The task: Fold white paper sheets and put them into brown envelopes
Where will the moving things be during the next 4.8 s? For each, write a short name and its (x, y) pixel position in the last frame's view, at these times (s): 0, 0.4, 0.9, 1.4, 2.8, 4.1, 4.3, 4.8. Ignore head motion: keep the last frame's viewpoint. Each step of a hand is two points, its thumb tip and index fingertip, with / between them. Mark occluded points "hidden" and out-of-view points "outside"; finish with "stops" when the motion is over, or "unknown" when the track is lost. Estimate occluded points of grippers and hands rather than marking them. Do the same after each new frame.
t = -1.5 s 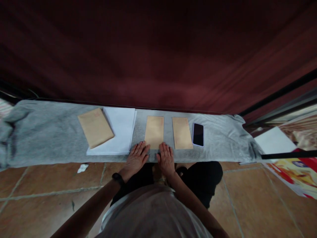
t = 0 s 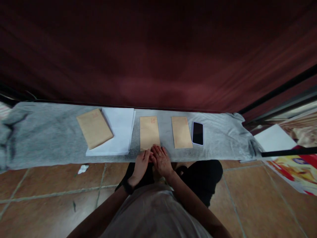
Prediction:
brown envelope: (150, 133) (149, 132) (149, 133) (149, 133) (150, 132) (153, 131) (162, 129) (163, 132)
left hand: (150, 151)/(153, 154) (156, 161)/(151, 149) (150, 159)/(144, 147) (150, 156)/(148, 146) (155, 146)/(156, 137) (151, 147)/(150, 144) (155, 146)/(154, 142) (156, 146)/(155, 145)
right hand: (152, 157)/(152, 148) (154, 158)/(153, 148) (158, 156)/(159, 146) (153, 158)/(152, 148) (152, 159)/(153, 149) (157, 150)/(158, 145) (160, 146)/(157, 147) (158, 145)/(154, 153)

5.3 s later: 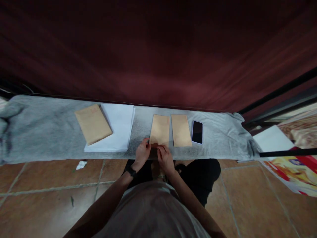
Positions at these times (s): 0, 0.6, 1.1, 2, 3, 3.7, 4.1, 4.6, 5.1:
brown envelope: (160, 130) (160, 131) (160, 132) (161, 130) (181, 130) stops
left hand: (150, 145)/(150, 139) (151, 148)/(153, 142) (154, 152)/(161, 146) (151, 151)/(158, 142) (151, 151)/(157, 143) (175, 148)/(177, 139) (175, 146)/(176, 139) (173, 148)/(175, 142) (113, 138)/(109, 131)
right hand: (158, 151)/(155, 148) (158, 154)/(161, 144) (161, 154)/(163, 144) (167, 146)/(167, 143) (193, 143)/(192, 141) (192, 143)/(190, 141) (191, 144)/(190, 141) (191, 144)/(189, 141) (173, 147)/(170, 143)

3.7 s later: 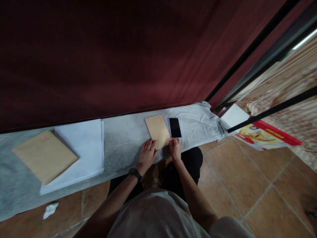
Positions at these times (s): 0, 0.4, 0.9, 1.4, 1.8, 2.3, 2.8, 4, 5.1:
brown envelope: (46, 156) (46, 156) (46, 156) (42, 158) (47, 156) (51, 155) hidden (124, 141) (126, 141)
left hand: (157, 151)/(156, 142) (156, 148)/(156, 142) (155, 152)/(156, 145) (79, 165)/(71, 158) (65, 174)/(68, 170) (58, 171)/(42, 175) unknown
right hand: (172, 141)/(170, 139) (172, 141)/(170, 139) (171, 142)/(169, 139) (154, 151)/(150, 147) (141, 158)/(136, 155) (140, 160)/(136, 155) (141, 160)/(136, 155) (134, 157)/(129, 150) (136, 154)/(136, 145)

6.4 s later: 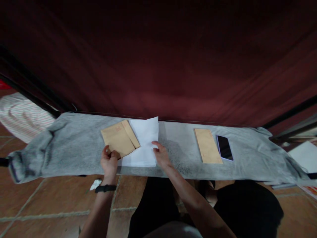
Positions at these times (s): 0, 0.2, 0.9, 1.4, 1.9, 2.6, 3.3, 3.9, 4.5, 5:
white paper sheet: (142, 141) (158, 136) (178, 146) (179, 145) (178, 145) (176, 148) (179, 145) stops
left hand: (115, 153)/(109, 146) (116, 152)/(111, 146) (176, 161)/(177, 153) (180, 158)/(182, 148) (172, 148)/(168, 139) (174, 133)/(174, 127) (176, 156)/(176, 146) (172, 171)/(170, 158) (167, 170)/(170, 164) (166, 167)/(169, 164)
right hand: (156, 149)/(151, 144) (174, 148)/(170, 143) (193, 160)/(189, 156) (179, 153)/(178, 145) (185, 153)/(188, 145) (177, 132)/(177, 127) (179, 148)/(180, 139) (190, 172)/(192, 160) (190, 172)/(191, 162) (197, 168)/(191, 165)

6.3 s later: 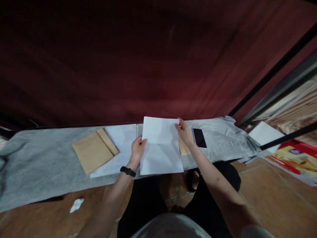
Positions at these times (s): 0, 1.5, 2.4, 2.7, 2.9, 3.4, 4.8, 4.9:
white paper sheet: (161, 144) (155, 156) (156, 146) (156, 144) stops
left hand: (147, 139)/(146, 141) (134, 181)/(148, 168) (142, 150)/(140, 156) (142, 145)/(141, 148) (142, 142)/(141, 145) (143, 140)/(141, 142) (154, 146)/(151, 138) (154, 146)/(151, 138)
right hand: (175, 124)/(175, 121) (176, 171)/(169, 168) (171, 150)/(172, 153) (170, 145)/(171, 147) (170, 142)/(171, 144) (170, 139)/(171, 138) (162, 143)/(163, 136) (163, 142)/(166, 136)

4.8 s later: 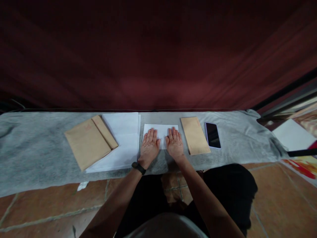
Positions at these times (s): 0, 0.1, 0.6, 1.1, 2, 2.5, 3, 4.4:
left hand: (159, 141)/(156, 131) (159, 141)/(156, 131) (157, 141)/(157, 132) (160, 133)/(158, 125) (159, 147)/(158, 137) (157, 150)/(159, 140) (156, 152)/(152, 141) (161, 155)/(159, 143)
right hand: (167, 138)/(170, 130) (169, 137)/(173, 129) (160, 137)/(161, 129) (164, 135)/(166, 127) (166, 134)/(172, 126) (159, 148)/(159, 139) (168, 151)/(174, 140) (164, 153)/(169, 142)

